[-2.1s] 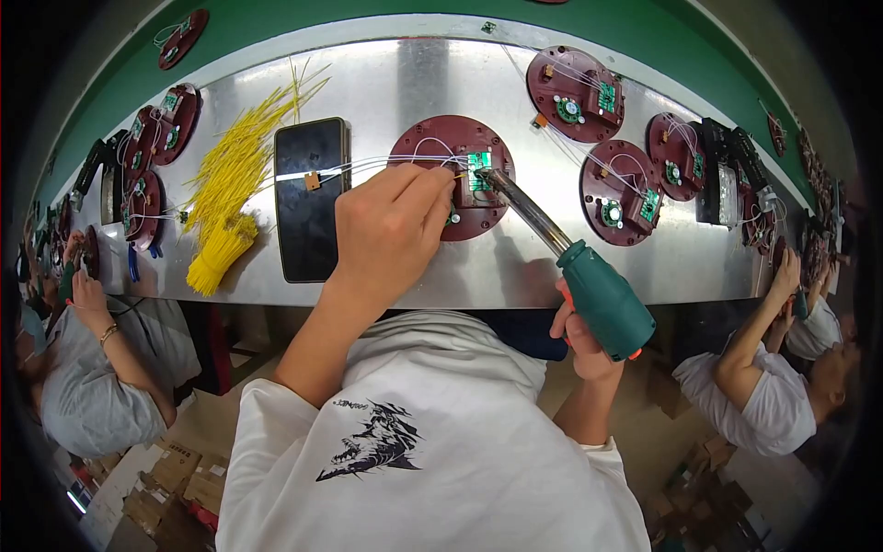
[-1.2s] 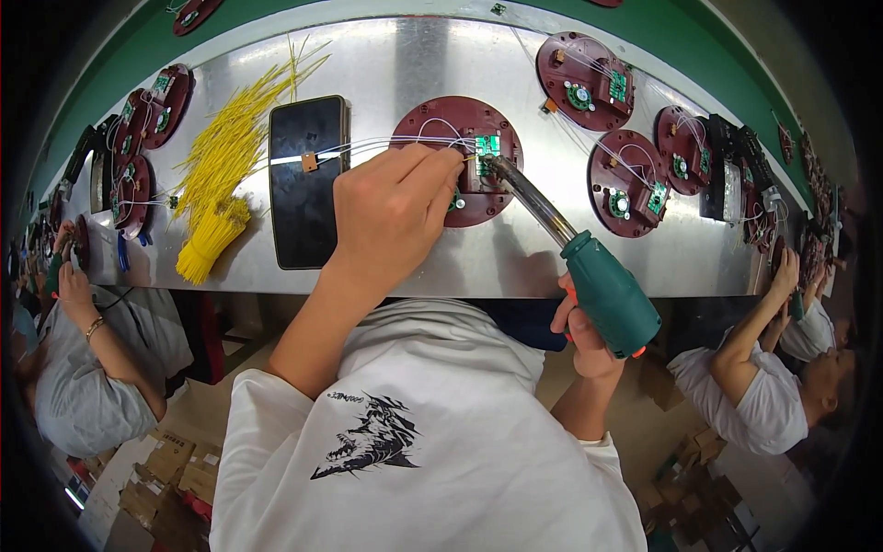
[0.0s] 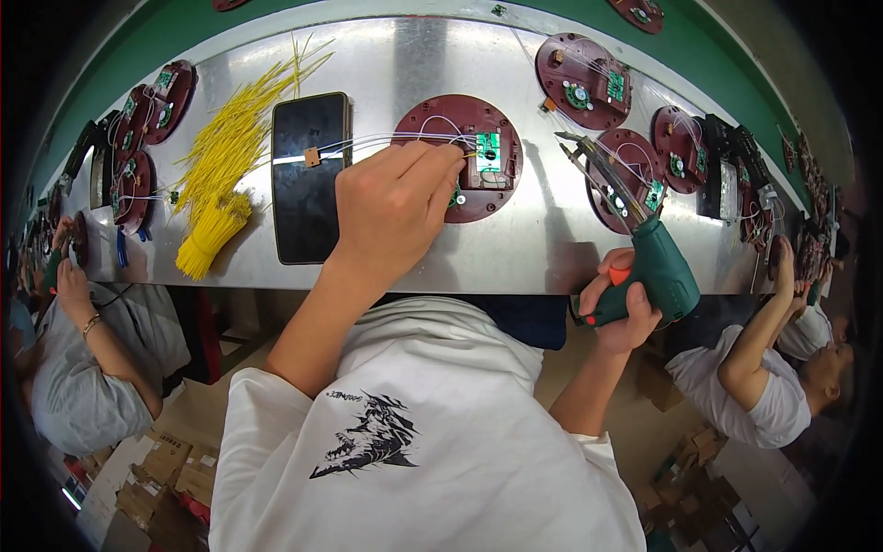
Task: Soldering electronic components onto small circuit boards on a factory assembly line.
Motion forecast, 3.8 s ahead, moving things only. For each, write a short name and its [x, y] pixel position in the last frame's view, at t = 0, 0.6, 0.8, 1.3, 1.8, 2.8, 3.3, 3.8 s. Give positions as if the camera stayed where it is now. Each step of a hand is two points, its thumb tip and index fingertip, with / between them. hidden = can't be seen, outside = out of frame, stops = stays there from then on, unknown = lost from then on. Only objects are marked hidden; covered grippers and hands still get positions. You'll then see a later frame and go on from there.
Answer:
green soldering gun: [658, 258] [649, 266] [620, 275] [602, 270] [688, 267] [710, 262] stops
round maroon base with circuit board: [458, 157] [458, 157] [458, 157] [458, 157] [458, 157] [497, 156] outside outside
round maroon base with circuit board: [230, 3] [230, 3] [230, 3] [230, 3] [230, 3] [230, 3] [230, 3] outside
pair of thin yellow wires: [465, 152] [475, 158] [470, 159] [456, 168] [456, 171] [581, 167] outside hidden
left hand: [455, 167]/[456, 159] [449, 172]/[457, 158] [444, 173]/[457, 159] [446, 174]/[459, 160] [445, 176]/[461, 162] [458, 169]/[469, 125] outside outside
right hand: [640, 286]/[619, 258] [628, 296]/[611, 261] [595, 308]/[592, 257] [582, 309]/[582, 260] [664, 295]/[655, 249] [696, 278]/[676, 249] [696, 278]/[680, 250] [699, 276]/[683, 249]

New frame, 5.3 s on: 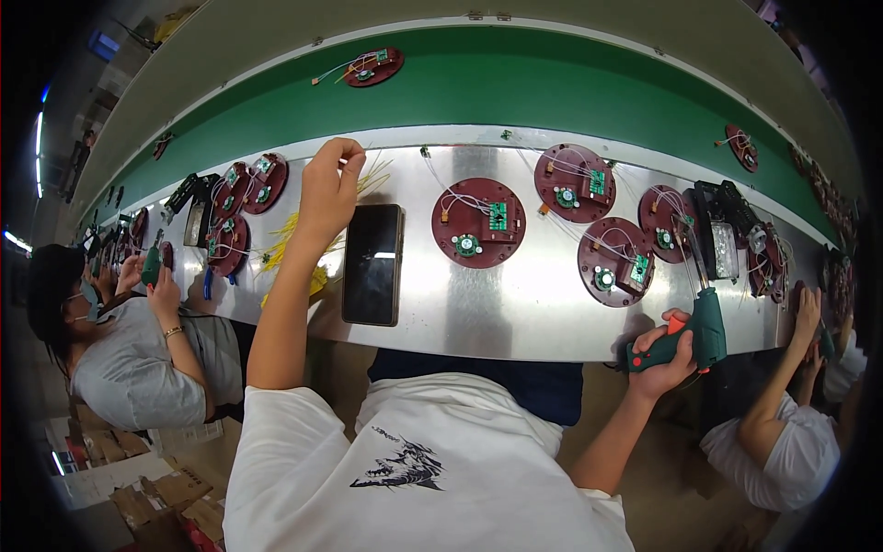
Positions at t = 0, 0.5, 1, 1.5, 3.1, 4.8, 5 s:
green soldering gun: [706, 317] [590, 301] [579, 287] [582, 280] [601, 281] [583, 281] [593, 284]
pair of thin yellow wires: [353, 163] [467, 219] [453, 219] [450, 214] [427, 218] [449, 219] [449, 219]
left hand: [359, 154]/[360, 153] [469, 224]/[468, 217] [464, 226]/[465, 218] [463, 228]/[465, 219] [430, 209]/[425, 196] [464, 231]/[469, 226] unknown
right hand: [691, 333]/[678, 313] [581, 329]/[585, 302] [564, 327]/[563, 307] [566, 315]/[561, 292] [582, 310]/[582, 278] [569, 317]/[563, 292] [573, 319]/[570, 291]

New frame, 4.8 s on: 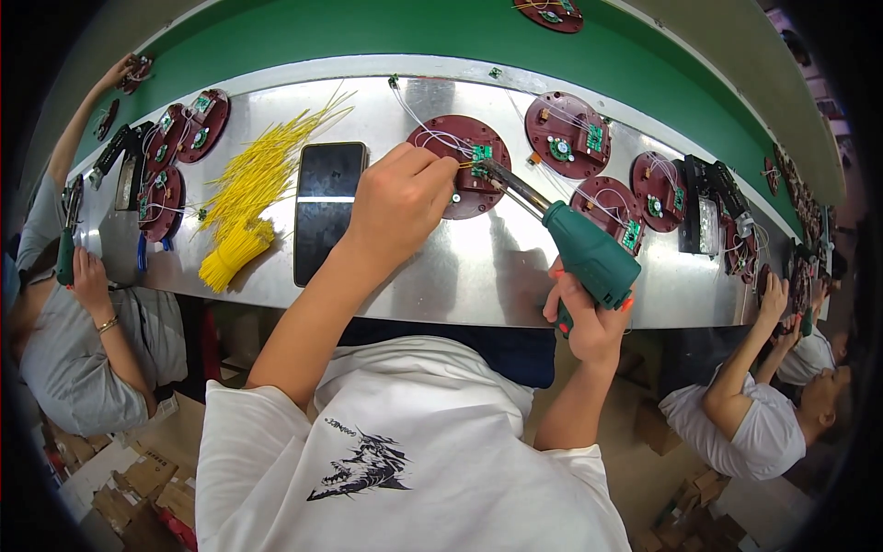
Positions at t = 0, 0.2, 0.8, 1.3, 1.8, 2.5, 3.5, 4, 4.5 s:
green soldering gun: [581, 244] [593, 249] [676, 274] [711, 290] [712, 303] [714, 299] stops
round maroon base with circuit board: [458, 166] [458, 166] [458, 166] [458, 166] [476, 107] outside stops
round maroon base with circuit board: [568, 135] [568, 135] [568, 135] [568, 135] [568, 135] [575, 141] [455, 169] stops
pair of thin yellow wires: [461, 164] [461, 164] [462, 164] [492, 161] [501, 103] outside stops
pair of thin yellow wires: hidden hidden hidden hidden hidden hidden [260, 148] [268, 141] [292, 122]
right hand: [564, 282]/[558, 254] [569, 285]/[568, 254] [656, 294]/[646, 266] [702, 302]/[682, 277] [700, 312]/[685, 285] [703, 308]/[685, 282] stops

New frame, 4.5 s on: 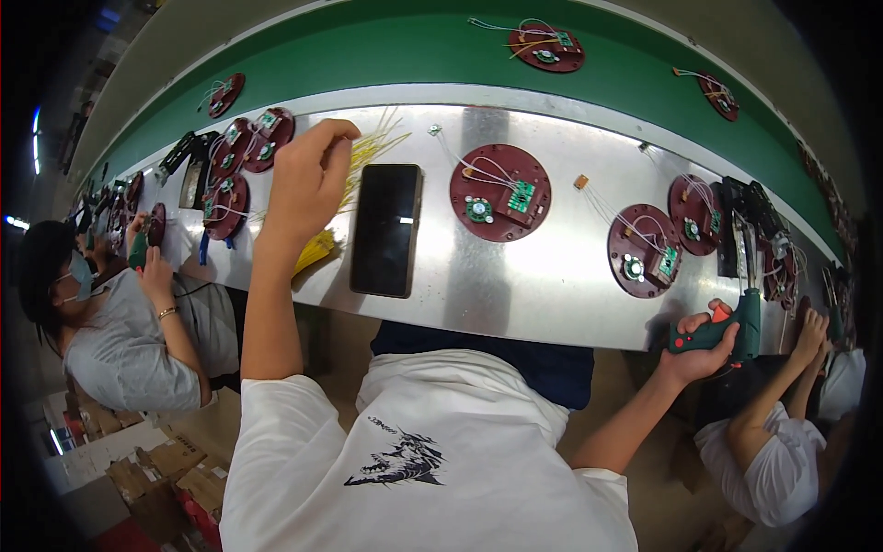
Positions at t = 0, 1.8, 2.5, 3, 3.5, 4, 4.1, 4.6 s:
green soldering gun: [746, 317] [624, 270] [656, 268] [658, 268] [661, 268] [610, 308] [603, 307] [597, 298]
pair of thin yellow wires: [352, 144] [488, 194] [488, 193] [487, 193] [467, 192] [495, 196] stops
left hand: [350, 145]/[349, 137] [472, 198]/[473, 189] unknown
right hand: [738, 327]/[719, 304] [606, 309]/[603, 271] [637, 300]/[636, 257] unknown

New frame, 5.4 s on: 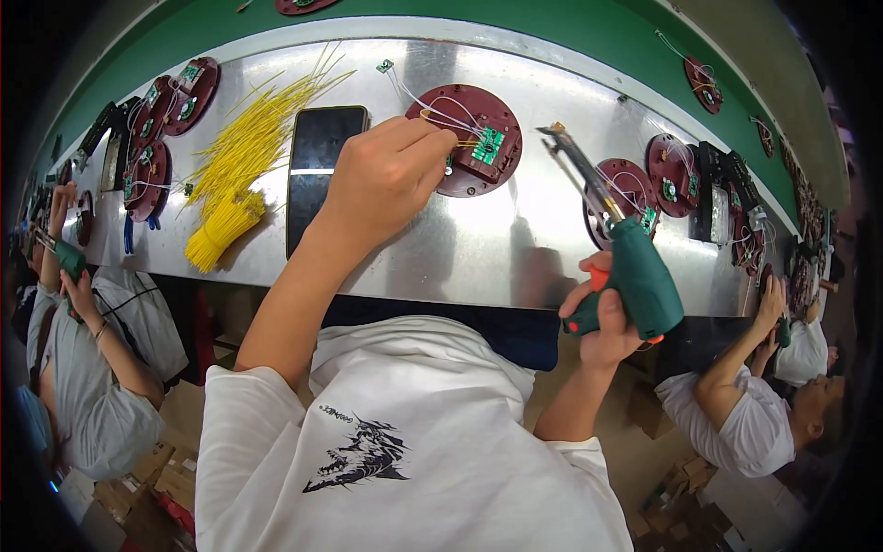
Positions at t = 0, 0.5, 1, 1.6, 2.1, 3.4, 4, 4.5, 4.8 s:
green soldering gun: [640, 268] [716, 284] [712, 286] [714, 288] [717, 298] [718, 285] [623, 293] [615, 293] [615, 293]
round maroon base with circuit board: [464, 139] [464, 139] [464, 139] [497, 140] [564, 14] [644, 48] stops
pair of thin yellow wires: [465, 144] [472, 145] [491, 147] [534, 151] [541, 16] [638, 26] hidden hidden hidden
pair of thin yellow wires: hidden hidden hidden hidden hidden [478, 155] [469, 182] stops
left hand: [441, 154]/[449, 145] [441, 159]/[451, 147] [440, 152]/[442, 143] [457, 136]/[471, 83] [557, 17]/outside [457, 175]/[476, 139] [448, 192]/[456, 182] stops
right hand: [608, 291]/[618, 244] [702, 299]/[686, 269] [701, 300]/[684, 270] [703, 299]/[687, 270] [704, 305]/[694, 278] [705, 295]/[689, 267] [592, 319]/[594, 278] [585, 326]/[587, 287] [583, 323]/[588, 283]

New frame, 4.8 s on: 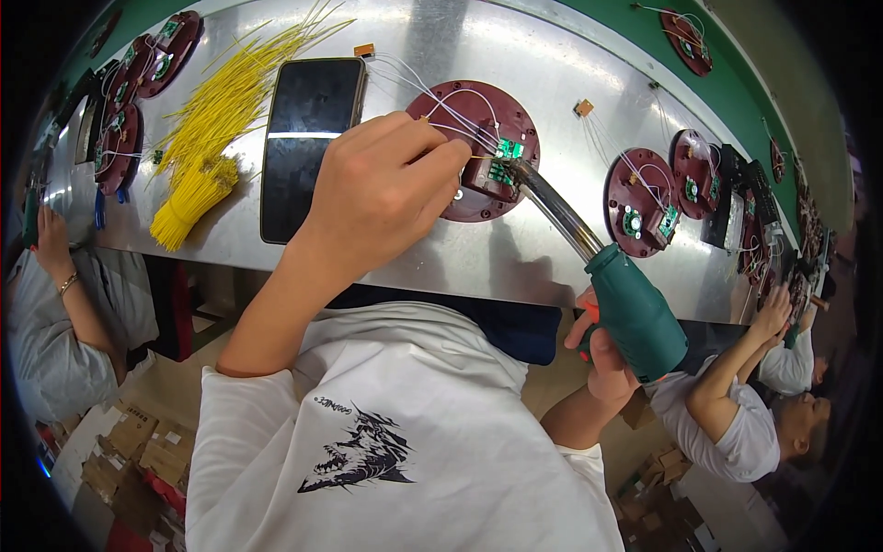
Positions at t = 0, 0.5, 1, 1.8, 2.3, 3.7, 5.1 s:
green soldering gun: [626, 299] [630, 297] [661, 307] [639, 319] [610, 318] [696, 308] [710, 306]
pair of thin yellow wires: [476, 156] [473, 157] [475, 160] [477, 153] [486, 167] [485, 161] outside
left hand: [447, 168]/[460, 155] [444, 167]/[457, 155] [440, 168]/[455, 156] [438, 161]/[458, 142] [441, 173]/[466, 155] [436, 176]/[463, 162] [630, 185]/[661, 137]
right hand: [588, 330]/[597, 286] [599, 337]/[597, 288] [627, 343]/[617, 291] [603, 353]/[599, 294] [568, 344]/[582, 299] [665, 329]/[653, 292] [698, 307]/[686, 281]

